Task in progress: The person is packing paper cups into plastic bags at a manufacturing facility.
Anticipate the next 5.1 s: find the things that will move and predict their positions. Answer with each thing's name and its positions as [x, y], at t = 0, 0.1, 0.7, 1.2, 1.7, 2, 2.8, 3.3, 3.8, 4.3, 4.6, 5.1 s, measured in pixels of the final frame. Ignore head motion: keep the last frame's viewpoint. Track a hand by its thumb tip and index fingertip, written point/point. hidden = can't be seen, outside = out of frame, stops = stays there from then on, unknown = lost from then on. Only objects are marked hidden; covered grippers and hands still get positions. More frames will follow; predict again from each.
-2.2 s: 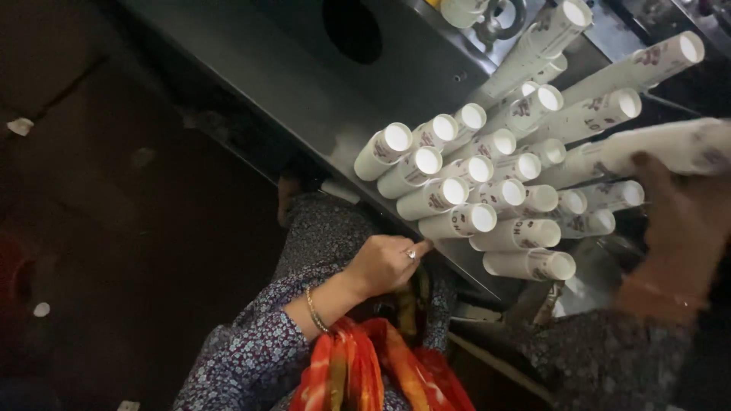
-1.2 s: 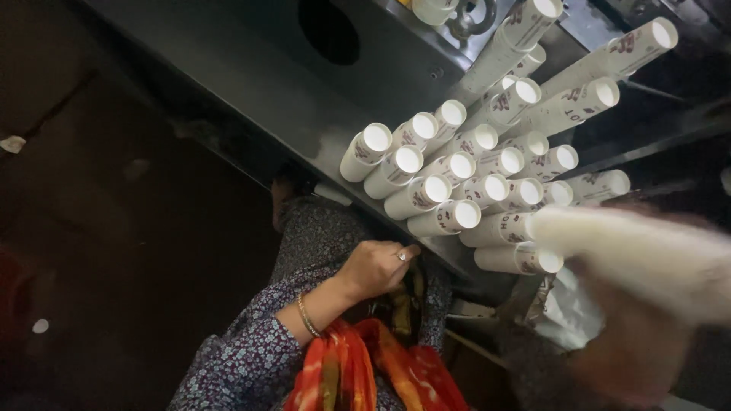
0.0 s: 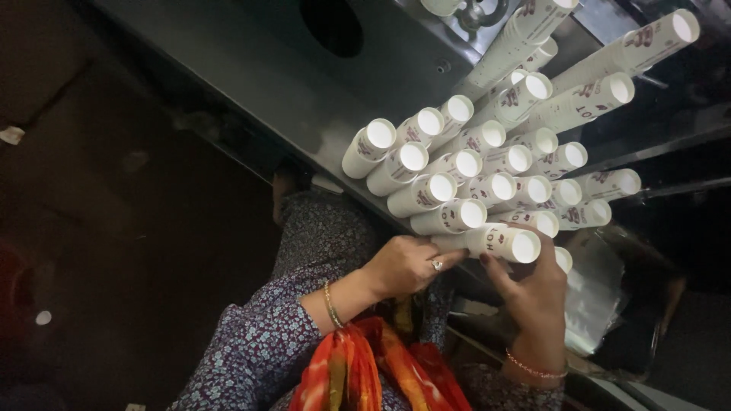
stack of white printed paper cups: [463, 241] [462, 241] [462, 237] [457, 238] [493, 237] stops
stack of white printed paper cups: [511, 243] [509, 242] [513, 236] [517, 238] [607, 143] [613, 140] [611, 157] stops
clear plastic bag: hidden hidden hidden hidden hidden hidden hidden hidden [625, 288] [617, 328] [543, 332] [520, 325]
left hand: [444, 262]/[467, 253] [445, 262]/[468, 252] [438, 258]/[464, 248] [441, 258]/[465, 250] [429, 271]/[454, 259] [434, 271]/[450, 260] [516, 369]/[542, 370] [514, 410]/outside [517, 296]/[521, 288] [533, 316]/[538, 315] [483, 262]/[476, 278] [483, 297]/[495, 291]
right hand: [484, 257]/[512, 228] [484, 257]/[512, 227] [494, 258]/[515, 225] [494, 254]/[526, 222] [601, 165]/[633, 153] [615, 153]/[643, 130] [568, 284]/[578, 283] [616, 283]/[615, 272] [654, 302]/[656, 300] [717, 340]/[717, 354] [673, 356]/[679, 359] [486, 313]/[496, 303]

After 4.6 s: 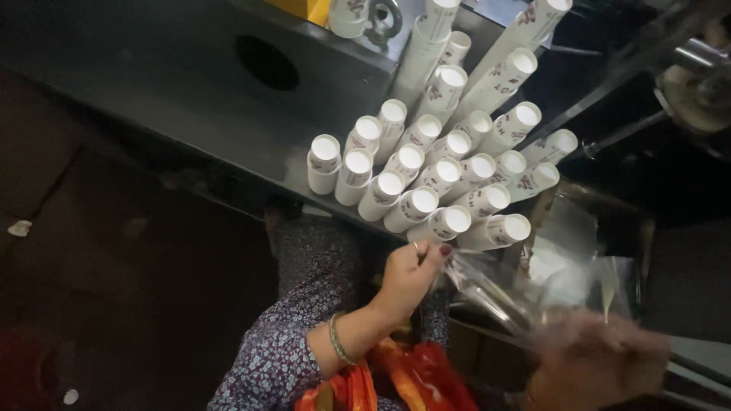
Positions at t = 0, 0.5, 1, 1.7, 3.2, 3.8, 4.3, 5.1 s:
stack of white printed paper cups: [441, 226] [441, 226] [441, 226] [450, 241] [555, 396] hidden hidden hidden
stack of white printed paper cups: [495, 233] [495, 233] [495, 233] [495, 233] [495, 233] [495, 233] [495, 233] [433, 231]
clear plastic bag: [525, 303] [498, 302] [474, 318] [494, 248] [554, 401] hidden hidden hidden
clear plastic bag: hidden hidden hidden hidden hidden hidden [517, 303] [438, 338]
left hand: [445, 251]/[445, 268] [445, 285]/[454, 276] [448, 327]/[458, 312] [435, 242]/[435, 236] [424, 265]/[427, 265] [436, 271]/[436, 268] [449, 293]/[456, 293] [429, 311]/[426, 307]
right hand: [638, 294]/[646, 295] [459, 299]/[467, 287] [432, 293]/[446, 281] [468, 262]/[467, 262] [558, 332]/[557, 329] [555, 270]/[555, 262] [572, 302]/[580, 300] [444, 236]/[468, 224]

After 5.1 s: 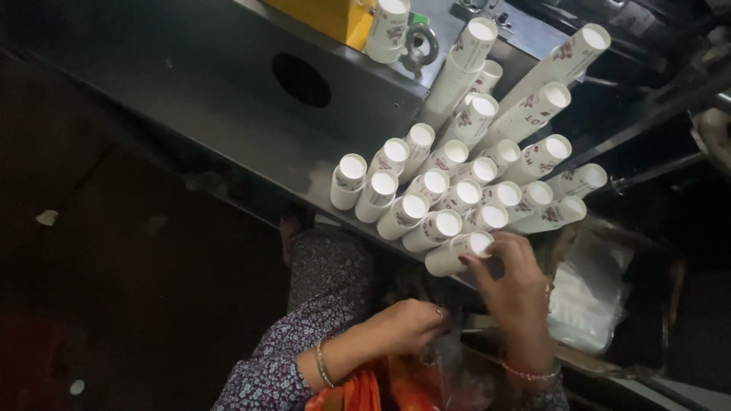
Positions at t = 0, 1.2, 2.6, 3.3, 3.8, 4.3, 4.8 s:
clear plastic bag: [448, 360] [424, 295] [423, 319] [418, 328] [448, 337] [473, 304] [500, 269]
left hand: [441, 331]/[437, 326] [394, 255]/[395, 251] [409, 282]/[399, 281] [415, 298]/[407, 293] [454, 311]/[461, 289] [460, 310]/[449, 313] [453, 255]/[464, 251]
right hand: [464, 257]/[489, 247] [456, 269]/[475, 245] [440, 272]/[446, 253] [474, 257]/[491, 246] [476, 326]/[472, 317] [447, 304]/[449, 303] [506, 237]/[511, 233]

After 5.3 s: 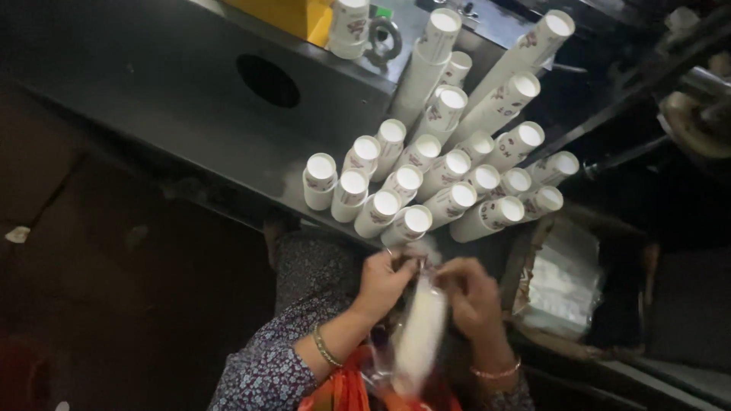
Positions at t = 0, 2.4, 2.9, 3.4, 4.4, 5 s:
left hand: [415, 264]/[420, 257] [441, 323]/[436, 325] [443, 326]/[437, 327] [445, 327]/[441, 328] [470, 341]/[476, 312] [424, 282]/[424, 291]

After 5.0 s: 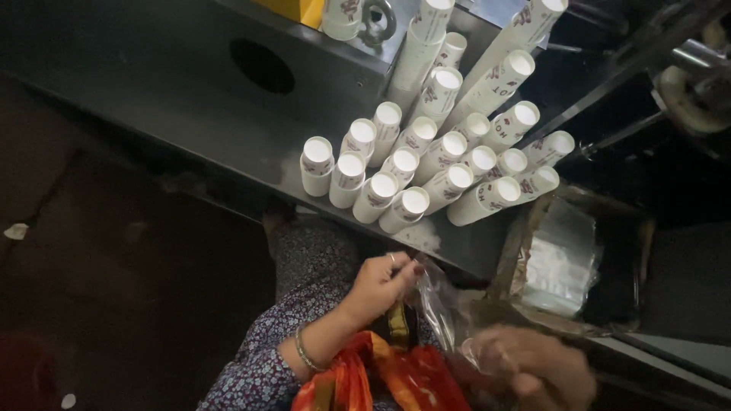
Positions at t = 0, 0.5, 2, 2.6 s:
stack of white printed paper cups: [484, 200] [452, 226] [435, 226] [434, 241]
clear plastic bag: [448, 320] [468, 337] [490, 309] [502, 239]
left hand: [418, 270]/[418, 279] [410, 319]/[404, 316] [431, 301]/[432, 298] [407, 243]/[410, 239]
right hand: [522, 323]/[518, 326] [466, 226]/[485, 218] [457, 264]/[454, 264] [451, 223]/[451, 223]

